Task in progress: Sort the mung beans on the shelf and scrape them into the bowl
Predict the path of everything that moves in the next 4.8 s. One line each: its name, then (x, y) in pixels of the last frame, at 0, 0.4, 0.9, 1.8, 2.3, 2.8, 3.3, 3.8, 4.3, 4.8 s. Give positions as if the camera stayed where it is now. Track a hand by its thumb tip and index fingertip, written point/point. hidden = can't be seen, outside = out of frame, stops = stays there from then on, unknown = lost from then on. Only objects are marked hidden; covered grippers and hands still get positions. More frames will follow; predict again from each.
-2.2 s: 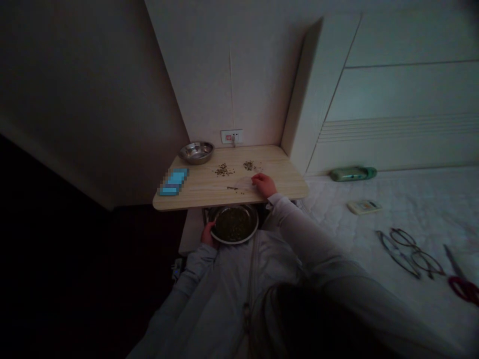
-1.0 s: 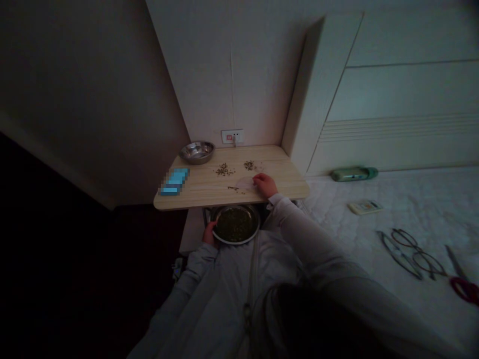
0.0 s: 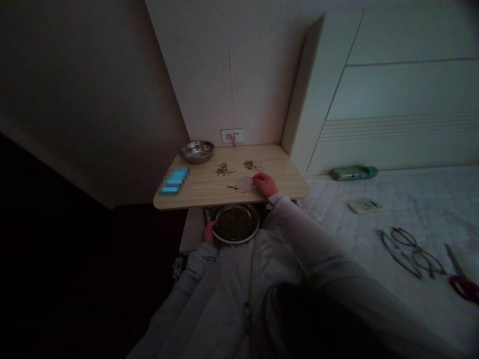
clear plastic scraper: (245, 183) (245, 185) (244, 186) (243, 188) (242, 189) (241, 192) (248, 184) (246, 186) stops

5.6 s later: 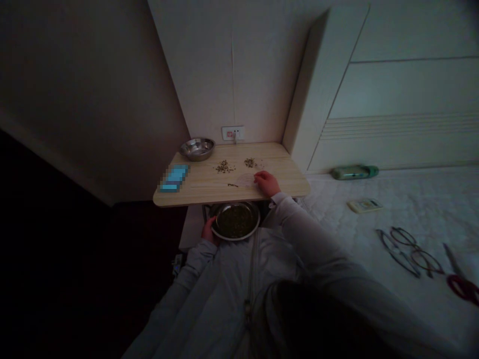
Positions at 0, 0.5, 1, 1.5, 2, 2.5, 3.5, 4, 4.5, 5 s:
clear plastic scraper: (247, 181) (244, 182) (244, 183) (243, 184) (243, 185) (242, 187) (240, 188) stops
right hand: (256, 177)/(254, 178) (254, 179)/(252, 180) (253, 180)/(252, 181) (253, 180)/(252, 182) (253, 181)/(251, 182) (252, 181)/(250, 183) (249, 184)/(248, 185) stops

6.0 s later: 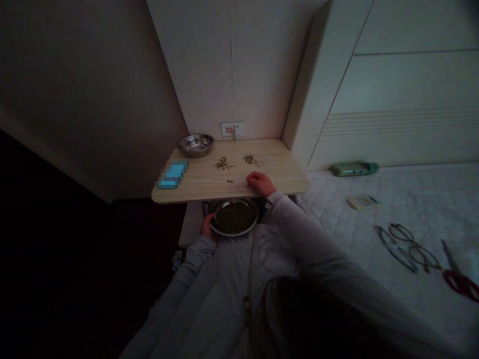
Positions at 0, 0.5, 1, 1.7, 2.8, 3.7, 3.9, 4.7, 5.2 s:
clear plastic scraper: (239, 184) (238, 187) (238, 187) (238, 188) (239, 188) (237, 175) (237, 175) (236, 178) (234, 178)
right hand: (248, 181)/(246, 183) (248, 182)/(246, 184) (247, 182)/(246, 183) (248, 182)/(246, 184) (247, 183)/(246, 185) (246, 171)/(244, 171) (247, 172)/(245, 172) (245, 173)/(243, 173) (244, 174)/(241, 175)

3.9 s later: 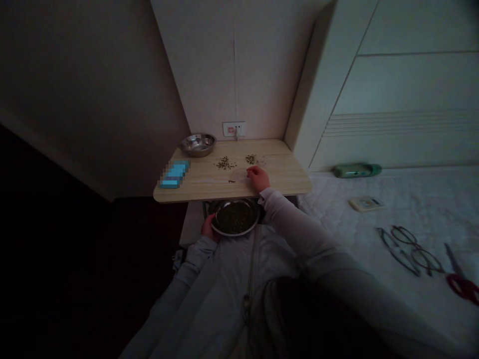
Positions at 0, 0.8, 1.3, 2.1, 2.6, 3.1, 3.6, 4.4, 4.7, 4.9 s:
clear plastic scraper: (239, 176) (237, 178) (236, 178) (232, 183) (232, 186) (232, 188) (235, 182) (234, 189) (241, 178) (242, 178)
right hand: (249, 172)/(247, 172) (246, 173)/(244, 173) (245, 175)/(243, 175) (242, 178)/(240, 178) (242, 180)/(239, 181) (241, 182)/(239, 183) (245, 179)/(243, 179) (243, 182)/(241, 184) (251, 175)/(249, 176) (251, 175)/(249, 175)

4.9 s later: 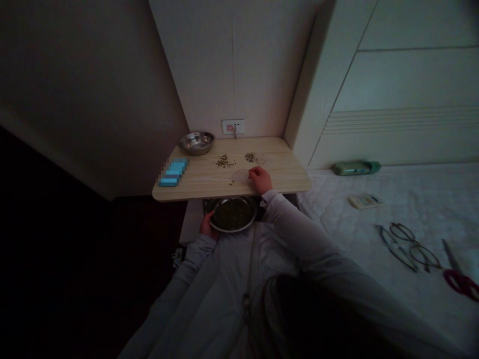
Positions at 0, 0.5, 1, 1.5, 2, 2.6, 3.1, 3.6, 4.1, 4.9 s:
clear plastic scraper: (241, 177) (239, 179) (238, 179) (239, 178) (238, 179) (237, 181) (237, 183) stops
right hand: (251, 174)/(248, 173) (249, 174)/(247, 176) (247, 175)/(245, 176) (247, 174)/(246, 176) (247, 175)/(246, 176) (246, 176)/(245, 178) (246, 177)/(245, 178) (246, 177)/(245, 181) stops

